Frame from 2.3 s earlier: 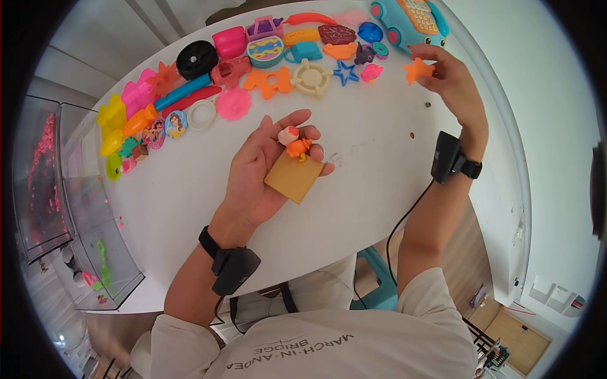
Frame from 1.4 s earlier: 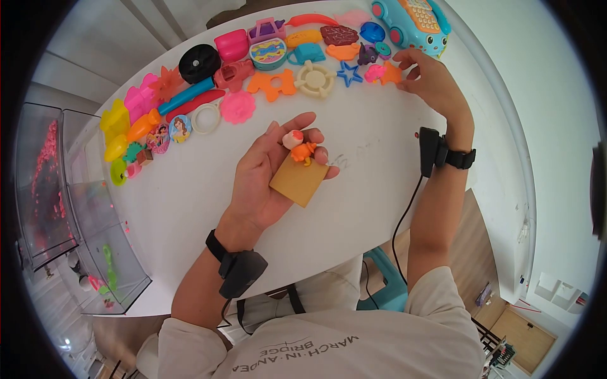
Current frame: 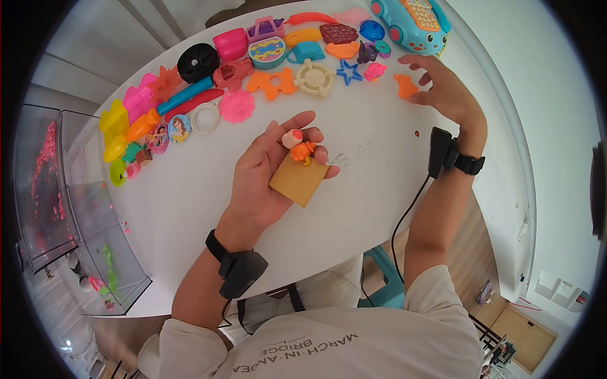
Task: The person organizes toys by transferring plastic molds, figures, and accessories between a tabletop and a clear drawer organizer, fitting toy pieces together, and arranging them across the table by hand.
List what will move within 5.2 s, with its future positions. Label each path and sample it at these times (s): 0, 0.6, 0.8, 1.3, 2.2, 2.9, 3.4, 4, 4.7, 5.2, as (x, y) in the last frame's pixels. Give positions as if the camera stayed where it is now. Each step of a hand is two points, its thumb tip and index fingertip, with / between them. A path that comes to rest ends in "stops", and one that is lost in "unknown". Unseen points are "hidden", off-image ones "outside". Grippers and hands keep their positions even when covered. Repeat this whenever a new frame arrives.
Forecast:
orange animal-shaped mold: (406, 87) (395, 70) (392, 69) (391, 66) (391, 67) (386, 73) stops
tan square tile: (299, 180) (298, 180) (298, 180) (298, 180) (298, 180) (168, 234) (162, 240) (125, 187) (139, 205) (140, 224)
small cream and red toy piece: (292, 139) (293, 138) (293, 139) (292, 138) (292, 139) (152, 204) (154, 203) (146, 238) hidden hidden
small orange figurine: (303, 152) (303, 152) (303, 152) (302, 152) (303, 152) (163, 208) (164, 209) (153, 246) hidden hidden
left hand: (269, 121)/(311, 115) (270, 121)/(311, 115) (270, 122)/(311, 114) (270, 121)/(312, 116) (269, 122)/(311, 115) (131, 198)/(159, 182) (137, 198)/(160, 184) (138, 223)/(151, 244) (180, 289)/(175, 285) (181, 294)/(175, 287)
right hand: (414, 100)/(405, 68) (390, 80)/(402, 58) (386, 78)/(400, 58) (384, 74)/(399, 56) (398, 76)/(401, 54) (167, 231)/(144, 205) (162, 215)/(147, 192) (144, 184)/(130, 157) (167, 208)/(141, 191) (177, 215)/(151, 219)

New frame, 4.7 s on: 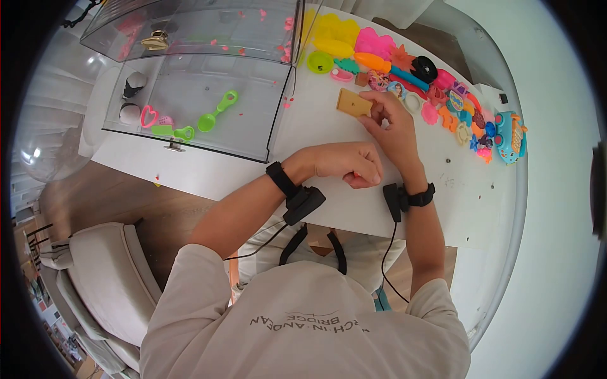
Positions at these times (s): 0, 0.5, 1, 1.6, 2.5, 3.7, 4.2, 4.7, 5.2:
tan square tile: (354, 104) (344, 115) (324, 96) (313, 87) stops
pink heart-shaped cutter: (149, 117) (149, 117) (149, 117) (149, 117) (149, 117) (149, 117) (149, 117) (149, 117) (209, 114)
green toy spoon: (217, 112) (217, 112) (217, 112) (217, 112) (217, 112) (217, 112) (217, 112) (217, 112) (271, 133)
green toy knife: (174, 132) (174, 132) (174, 132) (174, 132) (174, 132) (174, 132) (174, 132) (174, 132) (239, 132)
left hand: (378, 184)/(350, 180) (374, 188)/(346, 182) (372, 169)/(344, 172) (373, 170)/(345, 173) (372, 168)/(346, 172) (360, 91)/(383, 112) (376, 118)/(377, 128) (373, 122)/(373, 131) (370, 125)/(372, 129)
right hand: (362, 126)/(361, 99) (368, 136)/(358, 122) (349, 146)/(332, 115) (341, 123)/(324, 102) (339, 123)/(326, 102) (374, 120)/(374, 102) (180, 116)/(147, 114) (214, 123)/(183, 126) (249, 122)/(223, 126)

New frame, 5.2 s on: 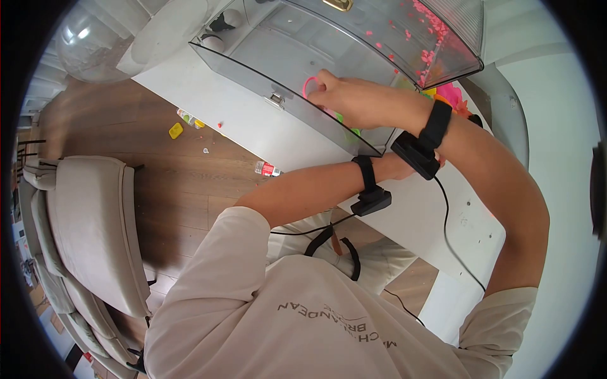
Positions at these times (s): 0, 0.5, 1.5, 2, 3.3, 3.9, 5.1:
pink heart-shaped cutter: (311, 88) (313, 98) (399, 98) (437, 157) (480, 156) (448, 159) (428, 127)
pale pink round dotted toy: hidden hidden (425, 68) (440, 152) (431, 164) (426, 195) (425, 195)
green toy spoon: (355, 131) hidden hidden hidden (428, 170) (407, 207) (407, 209)
green toy knife: (339, 118) (356, 122) (428, 139) (439, 180) (454, 161) (458, 192) (455, 189)
left hand: (440, 158)/(438, 160) (438, 156)/(436, 164) (443, 140)/(442, 155) (438, 137)/(449, 156) (447, 139)/(452, 163) (452, 201)/(429, 203) (450, 200)/(429, 203)
right hand: (347, 113)/(320, 106) (343, 119)/(331, 116) (405, 88)/(397, 70) (435, 152)/(437, 144) (474, 149)/(475, 144) (448, 164)/(450, 156) (425, 138)/(426, 133)

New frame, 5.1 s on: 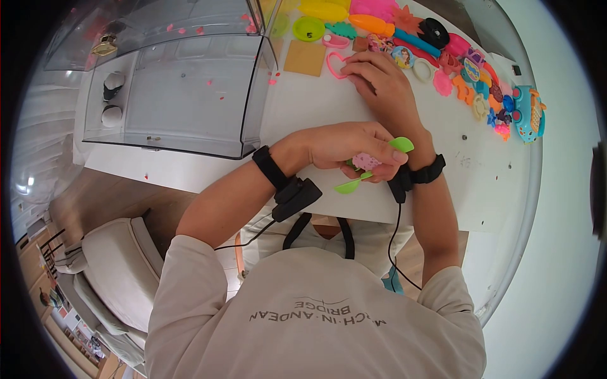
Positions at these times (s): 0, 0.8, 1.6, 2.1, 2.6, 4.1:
pale pink round dotted toy: (366, 161) (366, 161) (366, 160) (370, 129) (363, 112) (383, 77)
green toy spoon: (356, 183) (355, 183) (355, 182) (369, 149) (384, 98) (404, 82)
green toy knife: (395, 147) (395, 147) (394, 146) (386, 112) (366, 104) (374, 128)
left hand: (406, 160)/(374, 172) (407, 161)/(375, 173) (407, 160)/(374, 174) (393, 96)/(382, 142) (366, 71)/(394, 94) (395, 126)/(369, 139)
right hand: (353, 78)/(349, 72) (352, 80)/(347, 66) (351, 91)/(345, 80) (414, 86)/(411, 74) (378, 117)/(386, 100) (393, 85)/(391, 73)

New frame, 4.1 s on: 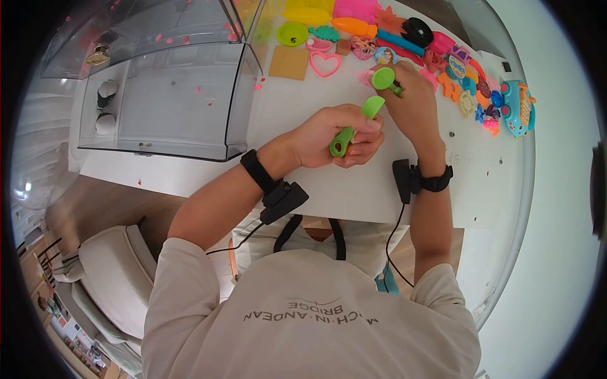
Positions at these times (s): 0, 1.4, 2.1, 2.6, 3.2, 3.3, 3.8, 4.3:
small cream and red toy piece: hidden hidden (366, 111) (361, 107) hidden hidden hidden (369, 151)
small orange figurine: hidden hidden (361, 129) (356, 125) hidden hidden hidden (357, 160)
green toy spoon: (387, 81) (371, 83) (397, 78) (396, 79) (372, 95) (371, 98) (361, 89) (362, 82)
green toy knife: (356, 127) (356, 127) (357, 111) (354, 107) (362, 133) (369, 140) (370, 141) (375, 140)
left hand: (375, 124)/(351, 139) (377, 124)/(352, 140) (353, 73)/(381, 100) (349, 67)/(377, 96) (369, 97)/(355, 141) (380, 120)/(355, 154) (380, 132)/(354, 159) (385, 121)/(365, 156)
right hand: (376, 85)/(374, 74) (370, 85)/(364, 69) (392, 90)/(384, 60) (394, 87)/(389, 64) (382, 113)/(378, 100) (383, 116)/(381, 102) (372, 103)/(381, 91) (377, 92)/(385, 84)

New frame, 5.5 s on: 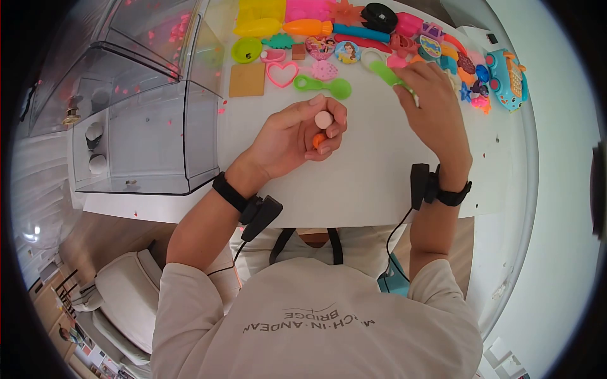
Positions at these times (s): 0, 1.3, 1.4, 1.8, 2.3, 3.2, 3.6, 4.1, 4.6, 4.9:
small cream and red toy piece: (323, 119) (326, 122) (325, 123) (326, 123) (329, 121) (334, 116) (338, 123) (336, 121) (358, 113) (372, 102)
small orange figurine: (319, 141) (318, 143) (318, 143) (319, 144) (320, 142) (321, 138) (323, 143) (320, 142) (324, 138) (328, 130)
green toy knife: (390, 77) (362, 77) (361, 76) (353, 73) (353, 73) (353, 73) (367, 77) stops
left hand: (317, 92)/(337, 123) (321, 107)/(345, 123) stops
right hand: (403, 85)/(397, 71) (371, 81)/(370, 76) (371, 80)/(370, 75) (354, 93)/(359, 81) (344, 99)/(351, 84) (366, 107)/(366, 91) (392, 89)/(398, 81) (348, 123)/(346, 104) (367, 113)/(367, 105) (373, 111)/(374, 98)

